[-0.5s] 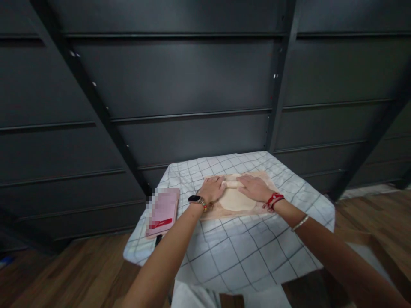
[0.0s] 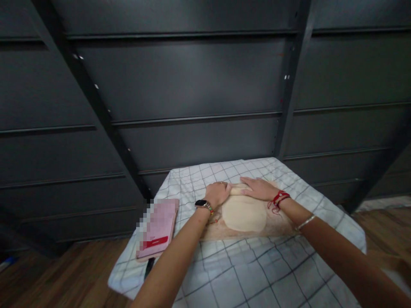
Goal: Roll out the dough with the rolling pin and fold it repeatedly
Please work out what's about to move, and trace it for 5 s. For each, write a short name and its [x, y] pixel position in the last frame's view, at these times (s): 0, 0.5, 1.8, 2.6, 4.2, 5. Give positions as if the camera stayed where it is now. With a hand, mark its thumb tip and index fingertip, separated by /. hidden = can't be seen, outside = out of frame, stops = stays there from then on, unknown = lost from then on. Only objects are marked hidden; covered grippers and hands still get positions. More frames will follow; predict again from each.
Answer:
wooden rolling pin: [237, 191] [238, 195] [235, 195] [233, 202] [228, 194] [236, 198]
left hand: [230, 185]/[226, 191] [232, 195]/[226, 197] [226, 191]/[224, 193] [227, 208]/[219, 201] [215, 193]/[212, 192] [226, 195]/[220, 191]
right hand: [241, 191]/[240, 182] [241, 199]/[237, 186] [236, 190]/[233, 189] [239, 198]/[233, 191] unknown

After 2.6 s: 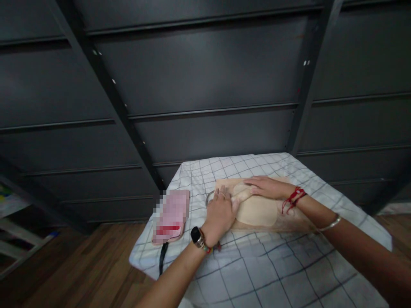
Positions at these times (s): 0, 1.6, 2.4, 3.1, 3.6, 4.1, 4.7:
wooden rolling pin: [243, 196] [238, 188] [245, 192] [234, 182] [242, 188] [258, 205] [264, 190]
left hand: [237, 202]/[229, 194] [225, 187]/[221, 186] [236, 188]/[229, 184] [221, 169]/[220, 170] [231, 182]/[229, 185] [250, 197]/[248, 188] [257, 184]/[263, 179]

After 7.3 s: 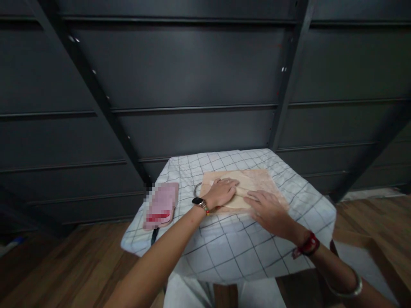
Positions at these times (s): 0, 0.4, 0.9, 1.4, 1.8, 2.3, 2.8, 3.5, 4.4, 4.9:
wooden rolling pin: [242, 192] [245, 189] [244, 188] [244, 182] [243, 185] [244, 184] [244, 184] [244, 189] [243, 192] [241, 186]
left hand: [235, 187]/[240, 185] [241, 185]/[243, 179] [239, 184]/[241, 179] [237, 172]/[236, 168] [236, 177]/[237, 175] [236, 176]/[238, 174] [237, 174]/[239, 172] [236, 180]/[238, 174] [237, 186]/[237, 178] [230, 176]/[235, 170]
right hand: [252, 213]/[245, 201] [256, 205]/[246, 193] [254, 204]/[246, 190] [250, 178]/[246, 174] [253, 184]/[247, 180] [251, 179]/[247, 174] [250, 177]/[245, 174] [254, 186]/[247, 180] [253, 194]/[243, 186] [251, 186]/[245, 183]

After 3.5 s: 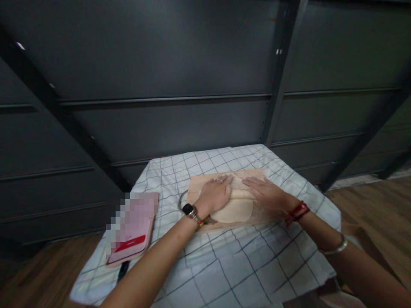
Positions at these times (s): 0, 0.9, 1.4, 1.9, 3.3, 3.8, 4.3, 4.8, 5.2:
wooden rolling pin: [240, 194] [238, 200] [235, 191] [224, 206] [232, 202] [217, 210] [217, 210] [222, 209] [223, 208]
left hand: [229, 185]/[231, 177] [231, 194]/[231, 183] [222, 180]/[228, 171] [213, 191]/[217, 184] [218, 186]/[220, 180] [206, 195]/[209, 186] [204, 196]/[208, 185] [206, 196]/[208, 189] [206, 195]/[208, 191]
right hand: [250, 191]/[242, 183] [250, 200]/[238, 191] [247, 191]/[240, 186] [238, 230]/[228, 219] [245, 217]/[240, 203] [236, 241]/[222, 224] [235, 238]/[227, 220] [237, 230]/[231, 213] [240, 225]/[233, 208]

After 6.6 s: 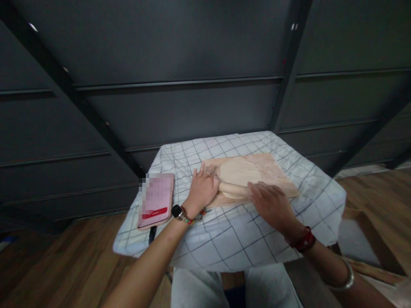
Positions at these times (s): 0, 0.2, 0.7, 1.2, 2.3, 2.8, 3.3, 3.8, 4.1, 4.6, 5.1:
wooden rolling pin: [234, 189] [231, 194] [232, 195] [232, 184] [232, 187] [232, 189] [234, 189] [234, 188] [233, 191] [232, 191] [225, 193]
left hand: [216, 178]/[218, 171] [217, 179]/[219, 170] [215, 179]/[217, 172] [216, 173]/[215, 165] [220, 170]/[220, 165] [219, 172]/[218, 164] [219, 173]/[218, 167] [219, 173]/[219, 169] [219, 174]/[220, 167] [218, 175]/[217, 169] [211, 181]/[212, 171]
right hand: [251, 198]/[248, 187] [250, 214]/[245, 198] [252, 212]/[245, 198] [258, 196]/[245, 189] [251, 208]/[245, 193] [252, 210]/[246, 194] [254, 209]/[246, 193] [254, 208]/[245, 192] [252, 214]/[245, 196] [253, 215]/[245, 195] [246, 224]/[239, 207]

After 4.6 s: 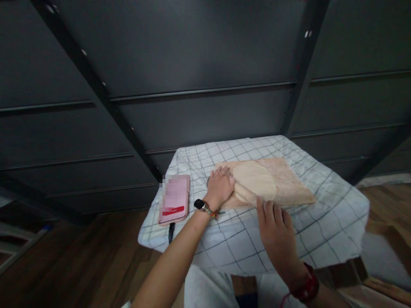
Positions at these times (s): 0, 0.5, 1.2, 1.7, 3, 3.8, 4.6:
right hand: [266, 217]/[258, 198] [260, 226]/[253, 209] [268, 218]/[262, 203] [270, 214]/[265, 200] [271, 208]/[265, 193] [270, 212]/[262, 198] [266, 223]/[260, 209]

